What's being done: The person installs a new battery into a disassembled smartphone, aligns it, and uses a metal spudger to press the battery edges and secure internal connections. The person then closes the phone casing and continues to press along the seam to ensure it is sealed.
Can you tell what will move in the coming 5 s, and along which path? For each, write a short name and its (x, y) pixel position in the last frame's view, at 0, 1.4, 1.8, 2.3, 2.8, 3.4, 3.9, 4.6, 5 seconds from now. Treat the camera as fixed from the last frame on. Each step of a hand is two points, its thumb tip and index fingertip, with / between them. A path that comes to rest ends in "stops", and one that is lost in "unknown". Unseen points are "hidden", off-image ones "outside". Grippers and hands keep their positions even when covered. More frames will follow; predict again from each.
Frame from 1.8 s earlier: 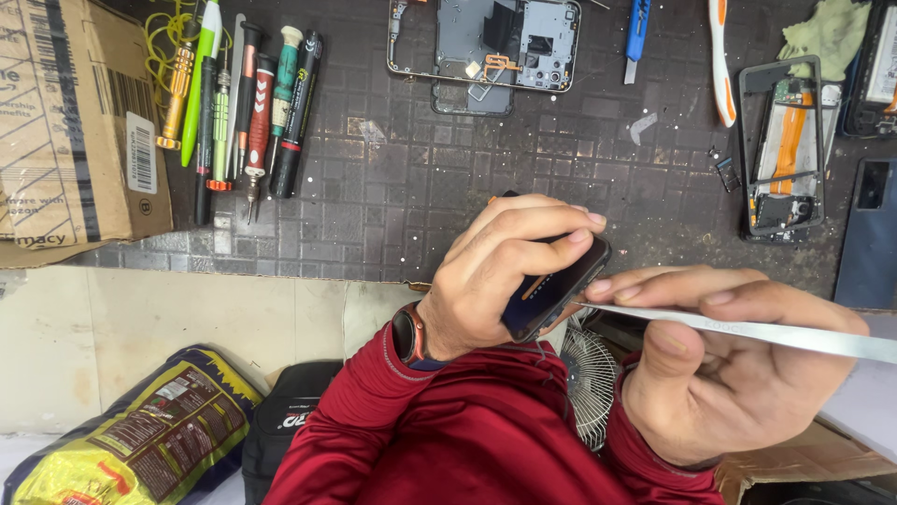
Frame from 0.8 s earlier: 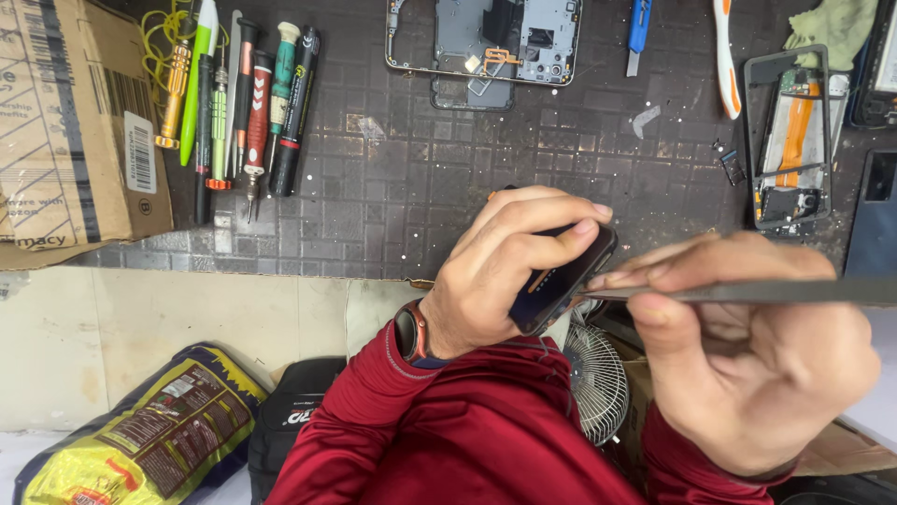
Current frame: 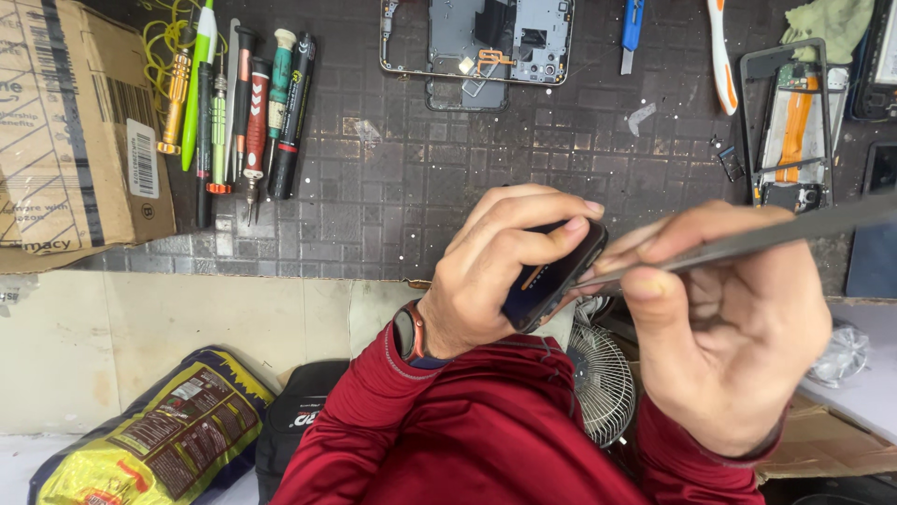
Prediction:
black smartphone with exposed battery: (547, 275) (531, 262) (524, 263) (530, 268) (539, 269) (539, 269) (534, 266) (505, 260) (539, 267)
long metal tweezers: (729, 248) (556, 389) (648, 390) (704, 307) (718, 274) (564, 404) (549, 392) (731, 302) (623, 233)
left hand: (599, 281)/(575, 228) (581, 267)/(548, 216) (565, 242)/(539, 215) (577, 263)/(548, 220) (588, 267)/(558, 220) (573, 248)/(557, 221) (572, 250)/(550, 216) (538, 228)/(513, 213) (460, 245)/(493, 196)
right hand: (637, 259)/(675, 245) (540, 304)/(550, 335) (603, 344)/(657, 342) (637, 318)/(647, 278) (612, 268)/(606, 263) (529, 313)/(542, 309) (538, 293)/(532, 308) (702, 298)/(678, 280) (588, 336)/(578, 295)

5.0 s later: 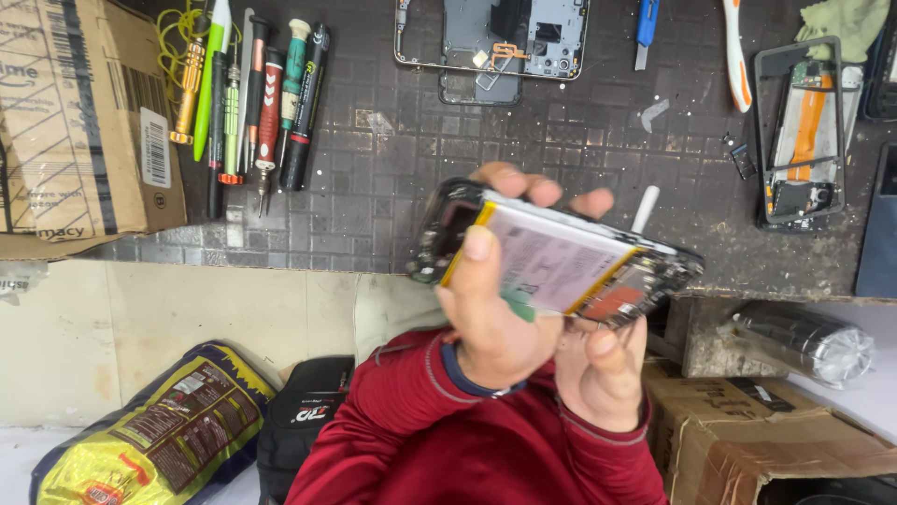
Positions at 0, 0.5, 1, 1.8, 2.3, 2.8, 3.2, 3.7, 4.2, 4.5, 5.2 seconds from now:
black smartphone with exposed battery: (558, 258) (743, 286) (657, 189) (711, 173) (779, 211) (741, 208) (496, 148) (539, 250) (592, 272) (589, 275) (584, 275)
long metal tweezers: (638, 227) (631, 177) (624, 126) (695, 102) (865, 121) (800, 115) (685, 220) (796, 291) (882, 362) (847, 332) (811, 348)
left hand: (479, 236)/(512, 187) (643, 260)/(624, 247) (352, 201)/(359, 179) (390, 173)/(391, 158) (660, 248)/(639, 211) (630, 229)/(622, 199) (423, 186)/(411, 141) (581, 252)/(566, 205) (619, 281)/(640, 234) (611, 282)/(636, 243) (606, 282)/(634, 247)
right hand: (603, 329)/(590, 290) (700, 293)/(770, 243) (606, 192)/(674, 144) (643, 180)/(730, 134) (722, 214)/(767, 164) (675, 228)/(722, 171) (677, 278)/(642, 241) (705, 298)/(724, 281) (762, 363)/(771, 323) (724, 331)/(729, 300) (673, 313)/(693, 306)

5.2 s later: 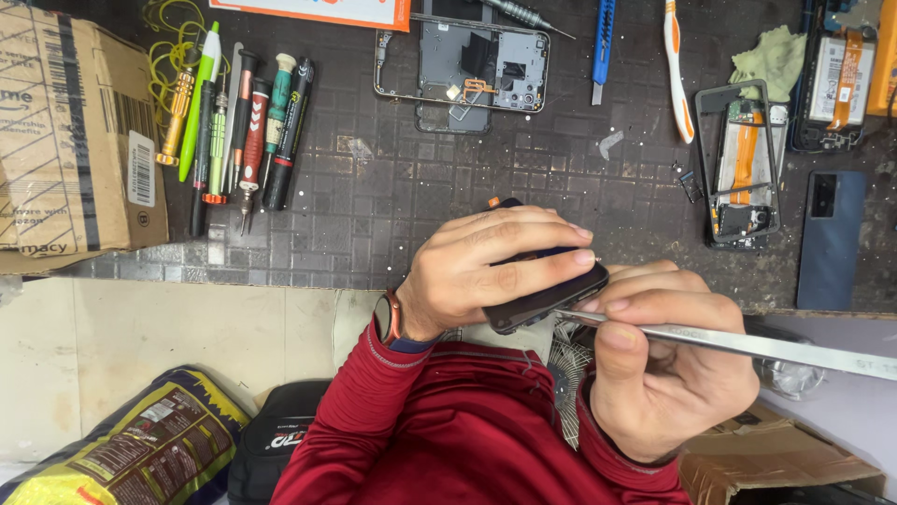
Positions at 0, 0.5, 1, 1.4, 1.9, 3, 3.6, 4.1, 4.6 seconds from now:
black smartphone with exposed battery: (541, 285) (545, 267) (549, 258) (543, 257) (544, 262) (535, 264) stops
long metal tweezers: (722, 341) (717, 363) (587, 388) (529, 381) (673, 374) (702, 286) (636, 381) (519, 397) (486, 386)
left hand: (561, 291)/(583, 259) (559, 276)/(576, 225) (562, 265)/(576, 214) (554, 262)/(569, 214) (551, 265)/(573, 224) (552, 265)/(563, 221) (552, 259)/(559, 214) (557, 259)/(560, 218) (546, 262)/(556, 216)
right hand: (611, 314)/(631, 309) (588, 284)/(612, 280) (564, 272)/(574, 285) (522, 297)/(535, 295) (601, 316)/(634, 300) (607, 272)/(625, 266) (568, 287)/(599, 292) (514, 321)/(515, 320) (499, 309)/(480, 327)

